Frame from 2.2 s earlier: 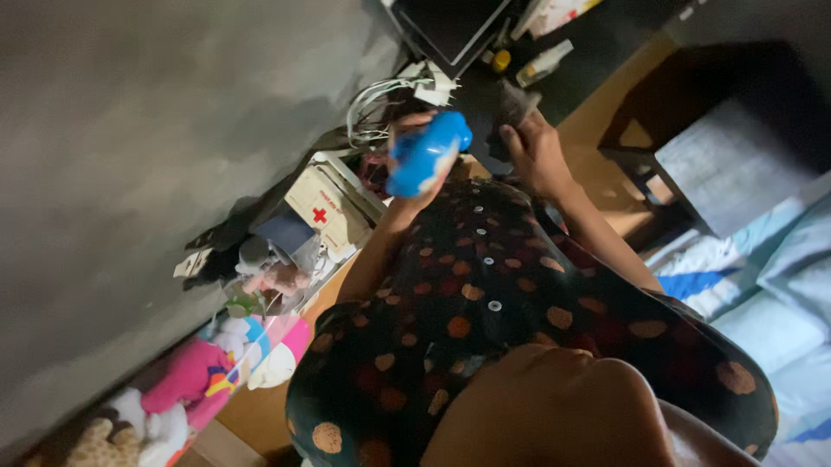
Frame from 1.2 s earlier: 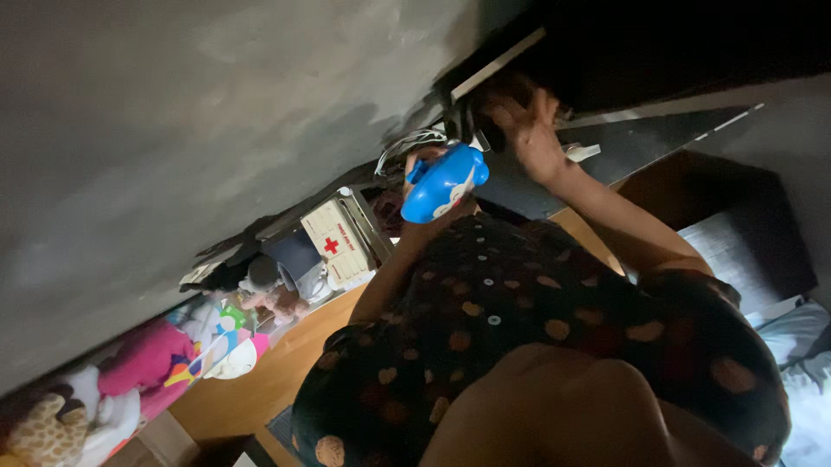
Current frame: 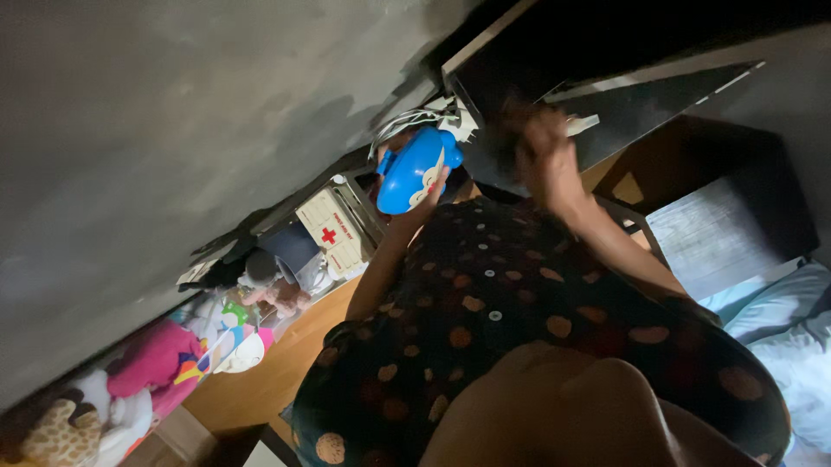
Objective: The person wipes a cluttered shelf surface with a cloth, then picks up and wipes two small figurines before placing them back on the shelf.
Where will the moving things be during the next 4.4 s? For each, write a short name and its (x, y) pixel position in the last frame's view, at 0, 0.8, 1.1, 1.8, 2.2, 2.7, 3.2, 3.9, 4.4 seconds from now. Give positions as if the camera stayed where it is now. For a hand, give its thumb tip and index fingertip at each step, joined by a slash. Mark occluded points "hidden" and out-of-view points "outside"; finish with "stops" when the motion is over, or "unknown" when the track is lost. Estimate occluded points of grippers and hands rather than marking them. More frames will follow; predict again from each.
bright blue Doraemon figurine: (417, 170) (412, 167) (423, 152) (480, 80) (501, 85) outside stops
round-headed turquoise Doraemon figurine: hidden hidden hidden hidden hidden hidden hidden (497, 176) (525, 219)
gray cleaning cloth: (519, 117) (497, 100) (475, 85) (541, 134) (563, 156) (578, 166) (581, 179) (574, 183) (552, 170)
left hand: (443, 167)/(439, 148) (444, 170)/(440, 151) (452, 147)/(440, 120) (493, 101)/(476, 73) (512, 103)/(493, 76) (500, 162)/(476, 142) (543, 113)/(511, 92) (512, 196)/(473, 157) (516, 252)/(526, 182)
right hand: (521, 148)/(517, 128) (511, 121)/(493, 91) (485, 109)/(469, 82) (548, 163)/(534, 136) (571, 176)/(559, 149) (586, 173)/(583, 153) (571, 194)/(584, 172) (580, 173)/(583, 171) (574, 184)/(566, 182)

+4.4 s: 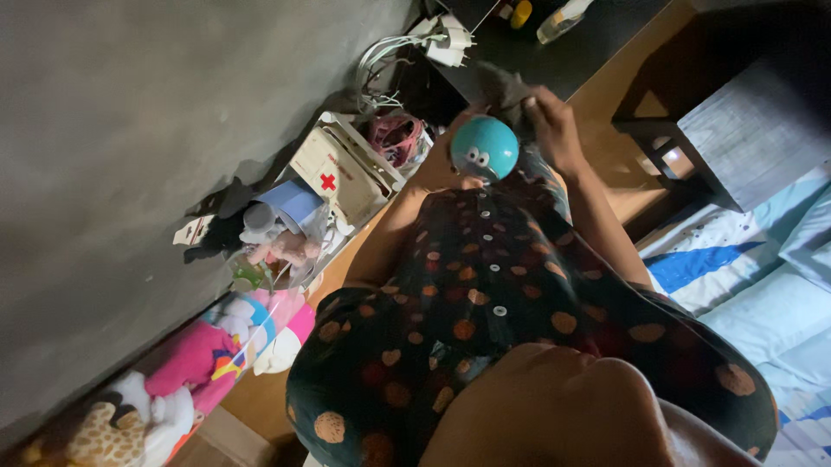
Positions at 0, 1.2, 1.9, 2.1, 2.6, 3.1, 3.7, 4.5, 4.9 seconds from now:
round-headed turquoise Doraemon figurine: (484, 149) (598, 89) (519, 39) (502, 22) (481, 56) (489, 49) (472, 58) (455, 62) (464, 50)
gray cleaning cloth: (505, 93) (639, 36) outside outside outside outside outside (521, 33) outside
left hand: (480, 184)/(480, 110) (620, 113)/(566, 72) (551, 41)/(487, 38) (535, 25)/(471, 17) (514, 56)/(451, 54) (523, 52)/(459, 47) (502, 58)/(443, 57) (484, 60)/(435, 64) (494, 47)/(443, 49)
right hand: (529, 104)/(521, 105) (656, 31)/(644, 28) outside outside outside outside (498, 8)/outside (529, 18)/(521, 14) outside

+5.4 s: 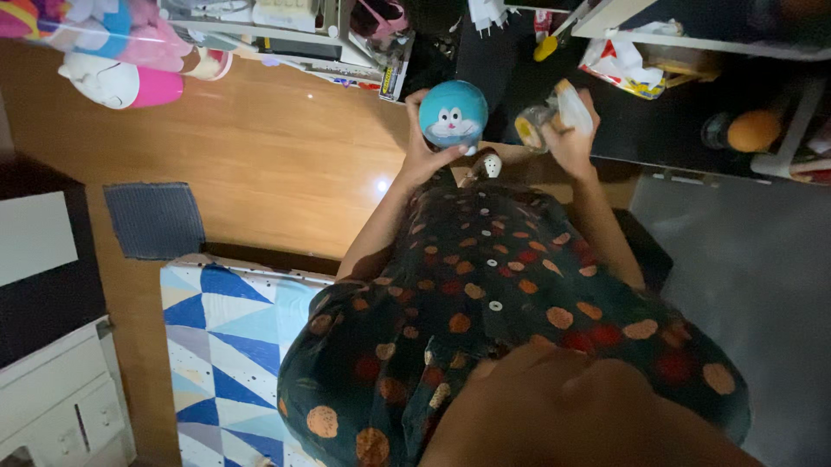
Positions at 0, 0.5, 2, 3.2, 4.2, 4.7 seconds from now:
round-headed turquoise Doraemon figurine: (453, 117) (451, 110) (445, 122) (493, 164) (494, 138) (464, 115)
gray cleaning cloth: (556, 123) hidden hidden (485, 119) (513, 91) (505, 144)
clear spray bottle with white top: (552, 115) (571, 173) (561, 93) (554, 101) stops
left hand: (465, 147)/(432, 95) (425, 138)/(432, 79) (453, 147)/(426, 92) (504, 202)/(506, 139) (505, 179)/(456, 100) (464, 159)/(431, 79)
right hand: (543, 121)/(561, 91) (563, 163)/(559, 145) (542, 90)/(576, 68) (475, 159)/(475, 138) (506, 182)/(518, 97) (471, 163)/(488, 122)

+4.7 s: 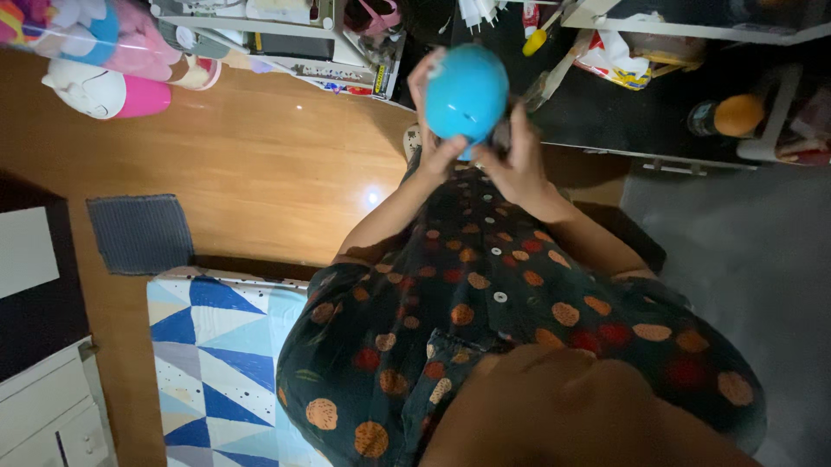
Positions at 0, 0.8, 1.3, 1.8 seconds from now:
round-headed turquoise Doraemon figurine: (466, 96) (495, 83) (485, 94) (489, 93)
left hand: (467, 139)/(434, 60) (469, 134)/(447, 60) (498, 138)/(454, 56) (477, 137)/(443, 75)
right hand: (473, 146)/(490, 105) (485, 130)/(500, 93) (495, 124)/(498, 120) (484, 142)/(502, 102)

